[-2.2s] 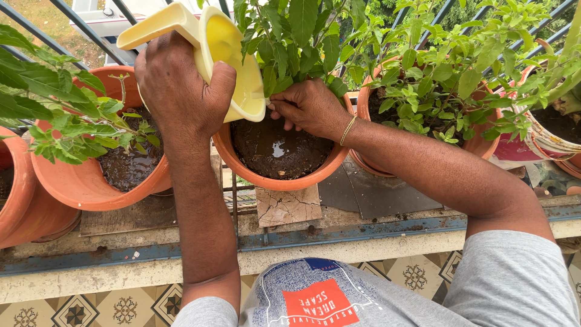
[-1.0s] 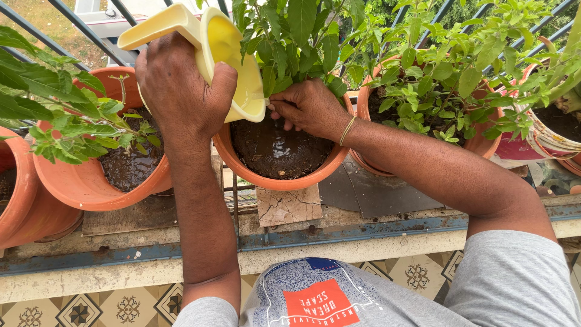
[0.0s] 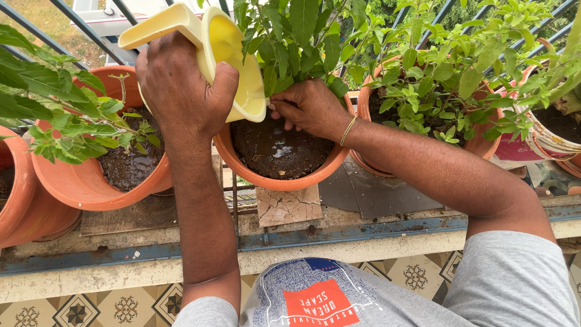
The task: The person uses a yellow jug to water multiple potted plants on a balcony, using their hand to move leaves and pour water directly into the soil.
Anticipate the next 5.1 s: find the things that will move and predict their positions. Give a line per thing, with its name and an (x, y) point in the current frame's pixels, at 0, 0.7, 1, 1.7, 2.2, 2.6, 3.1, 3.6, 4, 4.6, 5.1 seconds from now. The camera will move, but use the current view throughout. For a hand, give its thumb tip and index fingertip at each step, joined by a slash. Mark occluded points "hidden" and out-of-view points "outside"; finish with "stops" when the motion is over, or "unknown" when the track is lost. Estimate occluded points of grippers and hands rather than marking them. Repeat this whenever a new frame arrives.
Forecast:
yellow plastic jug: (222, 55) (222, 55) (213, 51) (277, 97) (349, 95) (340, 92) (314, 88) (307, 85) (309, 84) (312, 79) (314, 80)
left hand: (221, 67)/(203, 39) (220, 66)/(198, 38) (210, 62)/(186, 33) (271, 117)/(250, 69) (344, 107)/(316, 67) (337, 106)/(310, 63) (309, 95)/(291, 77) (307, 96)/(284, 68) (311, 97)/(286, 56) (315, 94)/(290, 57) (316, 93)/(292, 61)
right hand: (275, 105)/(272, 106) (273, 105)/(273, 107) (272, 116)/(268, 109) (483, 88)/(493, 70) outside outside (381, 110)/(371, 111) (346, 110)/(340, 104) (343, 115)/(337, 109) stops

